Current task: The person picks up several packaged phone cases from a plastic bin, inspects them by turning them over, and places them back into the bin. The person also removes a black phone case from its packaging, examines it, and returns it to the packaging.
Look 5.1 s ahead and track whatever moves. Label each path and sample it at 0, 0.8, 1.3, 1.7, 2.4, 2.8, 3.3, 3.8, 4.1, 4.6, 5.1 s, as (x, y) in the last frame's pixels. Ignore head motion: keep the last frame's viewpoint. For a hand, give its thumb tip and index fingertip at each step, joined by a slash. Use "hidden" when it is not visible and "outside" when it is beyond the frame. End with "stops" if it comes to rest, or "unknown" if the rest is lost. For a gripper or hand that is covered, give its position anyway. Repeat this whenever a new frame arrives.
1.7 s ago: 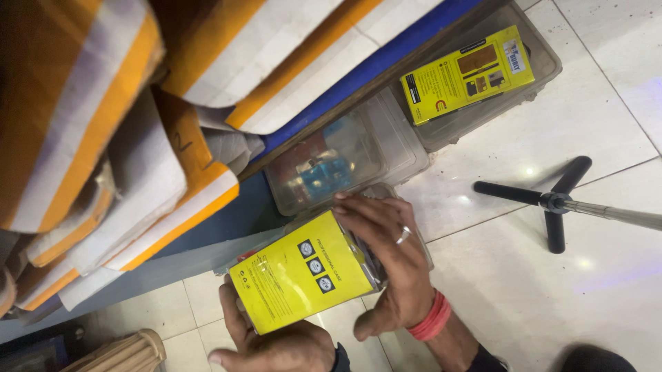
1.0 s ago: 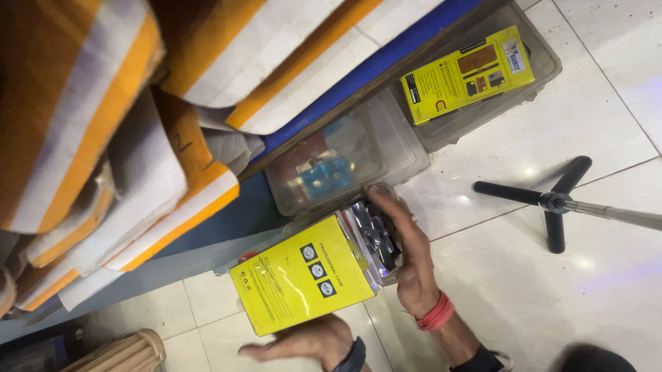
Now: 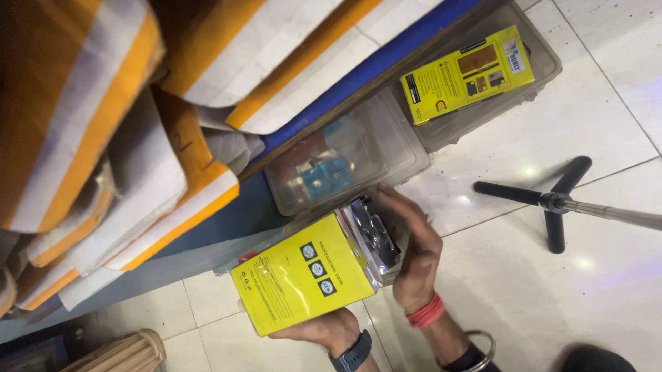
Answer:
left hand: (245, 314)/(244, 254) (235, 349)/(231, 312) (248, 301)/(244, 255) (229, 347)/(218, 311) (406, 294)/(373, 257) (325, 354)/(294, 224) (321, 342)/(285, 209) (326, 309)/(302, 208) (327, 314)/(308, 203) (323, 314)/(297, 201) (310, 313)/(281, 196)
right hand: (427, 261)/(377, 197) (404, 283)/(381, 198) (337, 259)/(323, 218) (373, 272)/(358, 193) (389, 251)/(359, 199) (334, 325)/(332, 207) (340, 312)/(334, 200) (346, 316)/(333, 199) (352, 323)/(337, 194) (369, 293)/(352, 183) (371, 291)/(348, 186)

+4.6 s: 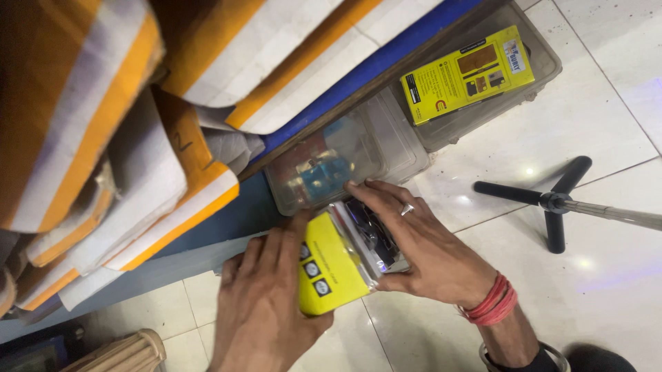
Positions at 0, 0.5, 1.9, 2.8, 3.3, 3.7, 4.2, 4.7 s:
stack of packaged phone cases with yellow top pack: (304, 271) (296, 271) (289, 274) (310, 264) (281, 266) (270, 266) (276, 276) (303, 265)
left hand: (325, 314)/(299, 201) (312, 313)/(284, 196) (302, 318)/(270, 226) (334, 319)/(286, 200) (304, 310)/(253, 194) (295, 308)/(236, 193) (290, 323)/(253, 196) (313, 311)/(297, 204)
right hand: (371, 294)/(354, 184) (373, 291)/(351, 186) (362, 320)/(354, 185) (363, 321)/(357, 184) (366, 315)/(363, 180) (356, 304)/(340, 185) (354, 319)/(335, 189) (370, 286)/(346, 189)

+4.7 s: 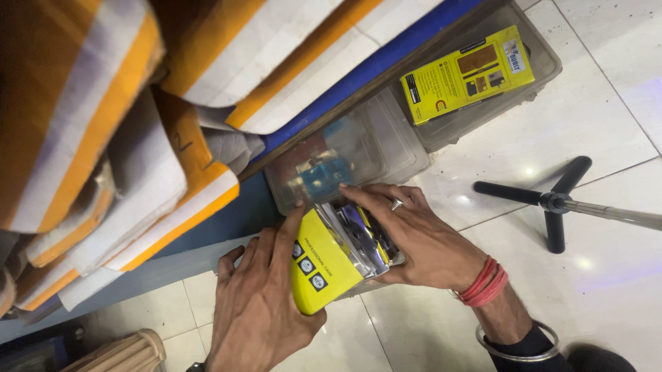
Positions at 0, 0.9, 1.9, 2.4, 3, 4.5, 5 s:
left hand: (312, 311)/(295, 205) (316, 309)/(292, 199) (316, 312)/(292, 202) (316, 311)/(291, 200) (325, 319)/(257, 201) (207, 288)/(266, 269) (331, 303)/(278, 221)
right hand: (369, 286)/(345, 189) (377, 278)/(350, 186) (392, 262)/(356, 174) (392, 259)/(358, 177) (360, 307)/(359, 172) (384, 212)/(363, 171) (328, 276)/(319, 216)

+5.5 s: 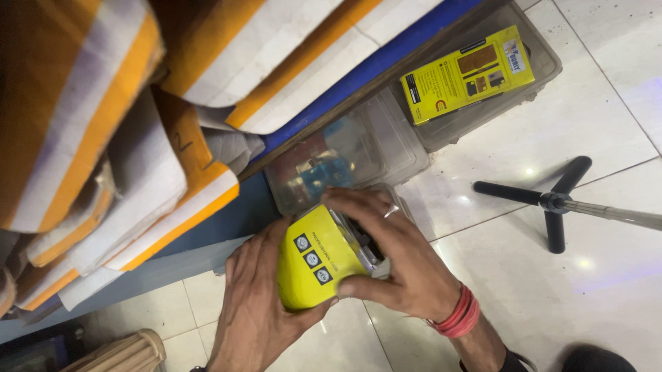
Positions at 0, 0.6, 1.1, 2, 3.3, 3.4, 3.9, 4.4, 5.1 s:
yellow and black Burly phone case box: (468, 75) (468, 75) (473, 81) (331, 211) (283, 265) (281, 262) (287, 279) (264, 290) (258, 285)
left hand: (330, 299)/(289, 219) (341, 351)/(331, 324) (308, 319)/(295, 298) (313, 302)/(234, 218) (126, 277)/(171, 232) (118, 295)/(147, 244) (327, 303)/(223, 240) (284, 288)/(217, 266) (288, 288)/(204, 263)
right hand: (338, 279)/(332, 203) (461, 111)/(542, 88) (476, 98)/(539, 89) (393, 191)/(408, 167) (378, 241)/(378, 201) (376, 238)/(378, 203) (371, 271)/(370, 234) (376, 275)/(363, 264) (366, 286)/(369, 263)

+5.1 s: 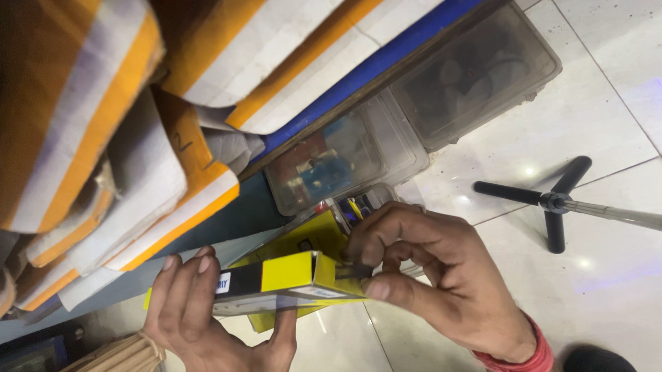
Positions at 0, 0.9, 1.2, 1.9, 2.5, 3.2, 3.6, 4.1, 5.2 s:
yellow and black Burly phone case box: (259, 286) (228, 329) (232, 311) (318, 227) (319, 188) (322, 203) (325, 216) (308, 209) (319, 201)
left hand: (288, 290)/(204, 264) (228, 310)/(151, 307) (267, 298)/(176, 291) (276, 270)/(258, 226) (294, 241)/(262, 190) (263, 232)/(260, 174) (289, 249)/(252, 185) (284, 238)/(244, 195) (266, 223)/(231, 187)
right hand: (367, 287)/(370, 265) (331, 350)/(355, 317) (329, 321)/(349, 283) (389, 184)/(408, 159) (431, 200)/(412, 179) (413, 245)/(406, 212) (431, 225)/(417, 182) (408, 230)/(439, 174) (405, 239)/(404, 193)

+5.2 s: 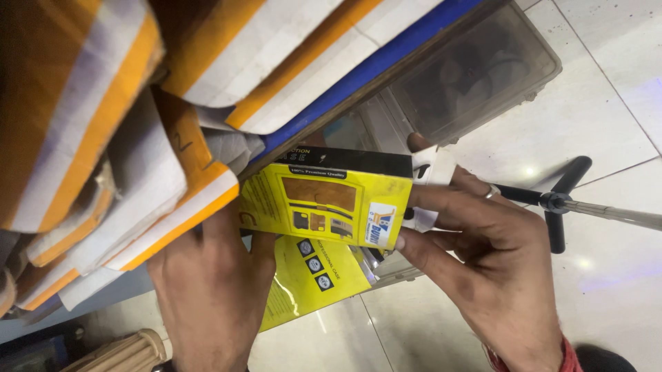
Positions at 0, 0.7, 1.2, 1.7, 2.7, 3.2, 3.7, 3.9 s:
yellow and black Burly phone case box: (316, 200) (326, 198) (291, 195) (323, 196) (339, 204) (305, 195) (316, 206) (267, 198)
dark navy phone case: hidden (429, 207) (426, 210) (424, 194) hidden hidden hidden (381, 203)
left hand: (263, 224)/(228, 188) (280, 231)/(240, 196) (264, 225)/(218, 195) (281, 226)/(232, 193) (303, 235)/(257, 174) (260, 218)/(215, 192) (259, 227)/(226, 186) (238, 210)/(208, 189)
right hand: (402, 238)/(401, 192) (426, 221)/(428, 205) (495, 227)/(476, 211) (444, 216)/(464, 197) (457, 214)/(498, 207) (399, 229)/(404, 196) (388, 243)/(387, 207) (430, 227)/(436, 195)

